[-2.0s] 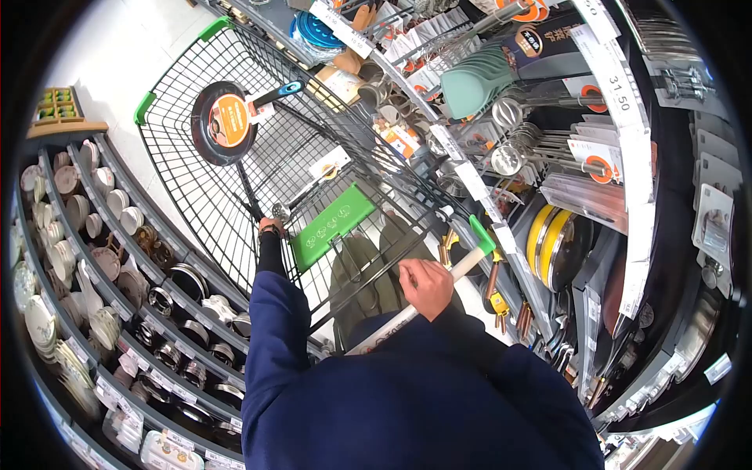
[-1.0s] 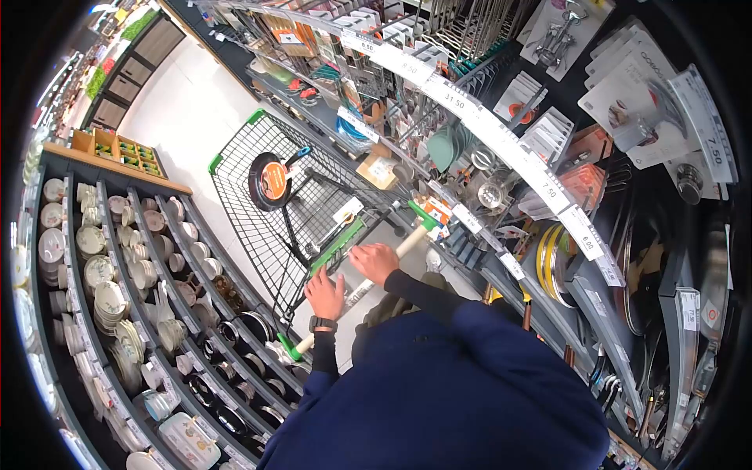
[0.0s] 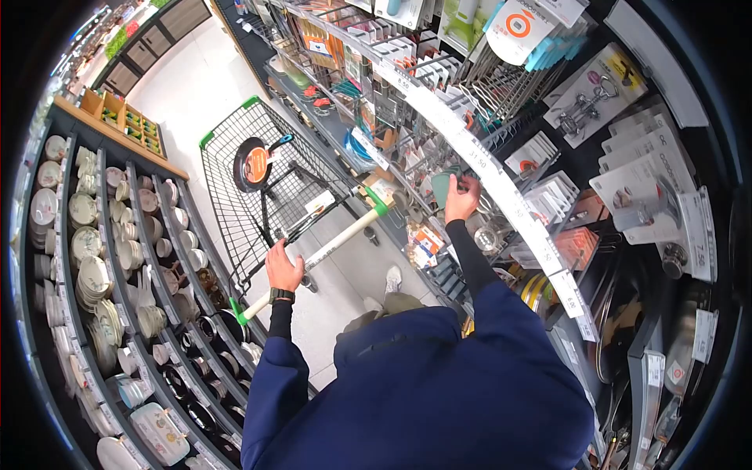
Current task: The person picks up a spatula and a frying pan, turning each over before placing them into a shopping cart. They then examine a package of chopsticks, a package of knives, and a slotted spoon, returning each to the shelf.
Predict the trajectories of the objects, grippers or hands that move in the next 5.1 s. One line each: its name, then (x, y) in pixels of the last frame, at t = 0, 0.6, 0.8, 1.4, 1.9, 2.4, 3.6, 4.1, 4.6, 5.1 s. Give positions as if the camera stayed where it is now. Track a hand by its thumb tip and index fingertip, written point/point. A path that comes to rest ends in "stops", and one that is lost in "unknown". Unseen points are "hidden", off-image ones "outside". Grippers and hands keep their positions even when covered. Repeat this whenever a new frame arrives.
green silicone spatula with card: (454, 182) (439, 194) (425, 194) (349, 212) (302, 216) (336, 203) (344, 202) (345, 196) (347, 194) (341, 194)
left hand: (297, 256)/(282, 239) (295, 245)/(280, 228) (295, 243)/(278, 225) (287, 248)/(273, 226) (297, 260)/(307, 246) (335, 258)/(338, 253) (349, 250)/(346, 251) (345, 249)/(347, 250) (343, 263)/(346, 249) (346, 264)/(348, 254)
right hand: (453, 178)/(463, 179) (439, 197)/(445, 196) (426, 202)/(433, 203) (358, 228)/(365, 228) (316, 222)/(319, 218) (341, 214)/(342, 208) (354, 202)/(337, 204) (354, 202)/(339, 200) (350, 209)/(351, 205) (344, 212)/(341, 204)

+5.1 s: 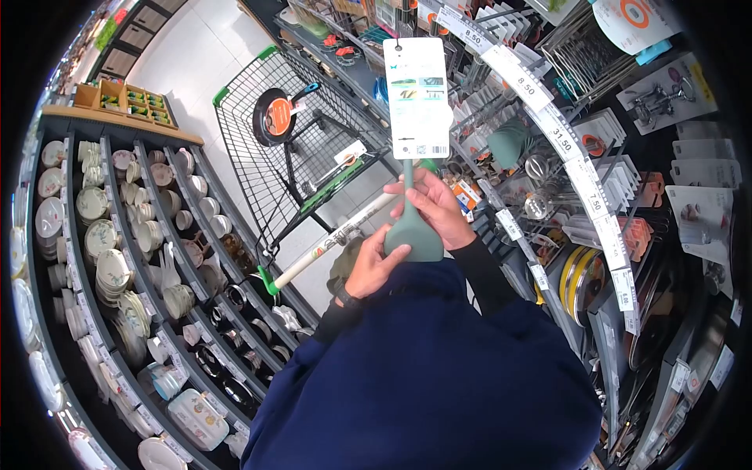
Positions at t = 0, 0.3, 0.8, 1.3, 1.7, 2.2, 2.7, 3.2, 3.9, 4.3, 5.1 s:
left hand: (409, 248)/(409, 235) (406, 248)/(408, 238) (415, 253)/(415, 245) (414, 254)/(412, 243) (410, 251)/(406, 239) (404, 251)/(399, 244) (390, 248)/(392, 254) (395, 252)/(393, 252) (404, 261)/(400, 250) (416, 257)/(388, 209) (356, 222)/(388, 206)
right hand: (410, 190)/(403, 179) (399, 210)/(384, 196) (404, 206)/(392, 194) (400, 205)/(392, 199) (395, 194)/(388, 194) (386, 195)/(379, 194) (391, 183)/(382, 185) (398, 178)/(384, 184) (413, 170)/(392, 179) (411, 179)/(388, 185) (399, 176)/(396, 173)

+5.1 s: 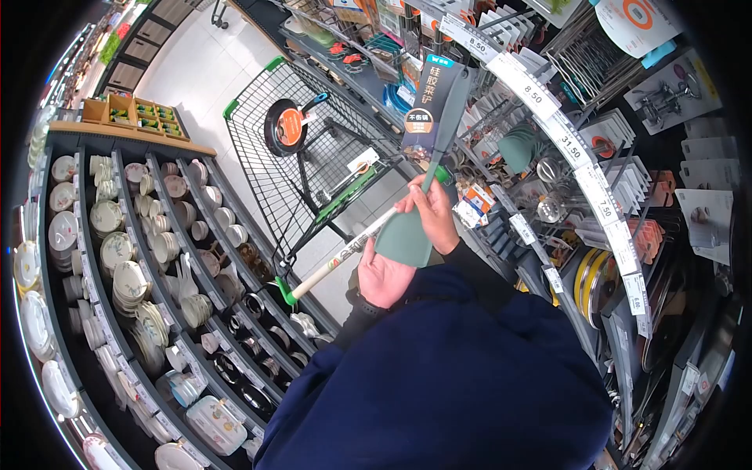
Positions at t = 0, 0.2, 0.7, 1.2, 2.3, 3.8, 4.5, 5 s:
shopping cart with green trim: (318, 162) (318, 162) (318, 162) (318, 162) (318, 162) (318, 162) (308, 167) (308, 150)
green silicone spatula with card: (429, 179) (420, 178) (400, 177) (382, 180) (368, 167) (293, 160) (280, 167) (323, 163)
left hand: (370, 235)/(401, 218) (365, 236)/(396, 219) (351, 233)/(386, 217) (338, 229)/(371, 203) (325, 194)/(360, 166) (302, 209)/(324, 208) (290, 189)/(294, 189) (314, 183)/(311, 186)
right hand: (411, 189)/(408, 186) (406, 189)/(402, 187) (393, 191)/(388, 192) (383, 192)/(380, 195) (387, 157)/(380, 161) (349, 156)/(345, 160) (380, 167)/(385, 171) (386, 163)/(390, 168)

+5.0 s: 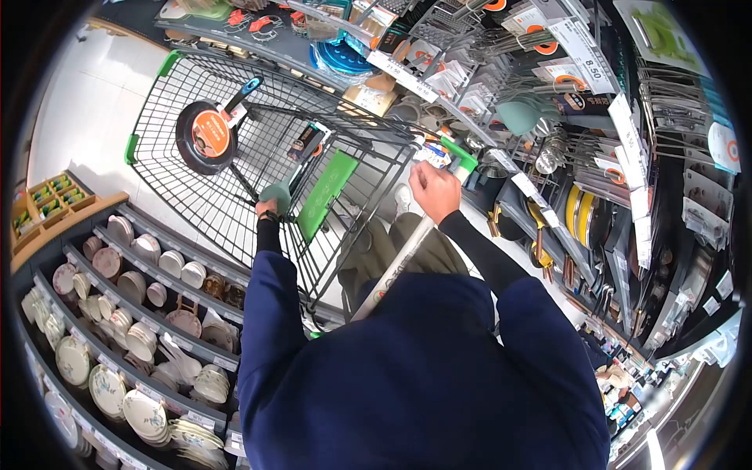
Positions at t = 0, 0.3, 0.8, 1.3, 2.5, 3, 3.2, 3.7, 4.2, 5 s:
shopping cart with green trim: (268, 164) (267, 157) (268, 159) (243, 143) stops
green silicone spatula with card: (293, 174) (298, 172) (306, 191) stops
green silicone spatula with card: (539, 110) (539, 110) (539, 110) (539, 110) (538, 165) (529, 183) (509, 190) (457, 186) (450, 185) (424, 195)
left hand: (275, 194)/(270, 197) (270, 198)/(273, 202) (306, 198)/(306, 191) (394, 238)/(395, 225) (472, 207)/(472, 193) (494, 218)/(491, 198) (490, 222)/(478, 201) (447, 241)/(430, 224) (450, 276)/(440, 247) (443, 296)/(432, 262)
right hand: (414, 171)/(421, 176) (415, 169)/(423, 176) (418, 171)/(426, 178) (512, 141)/(515, 139) (545, 167)/(550, 167) (531, 193)/(533, 185) (518, 202)/(518, 192) (477, 204)/(474, 193) (464, 208)/(449, 194) (450, 235)/(425, 226)

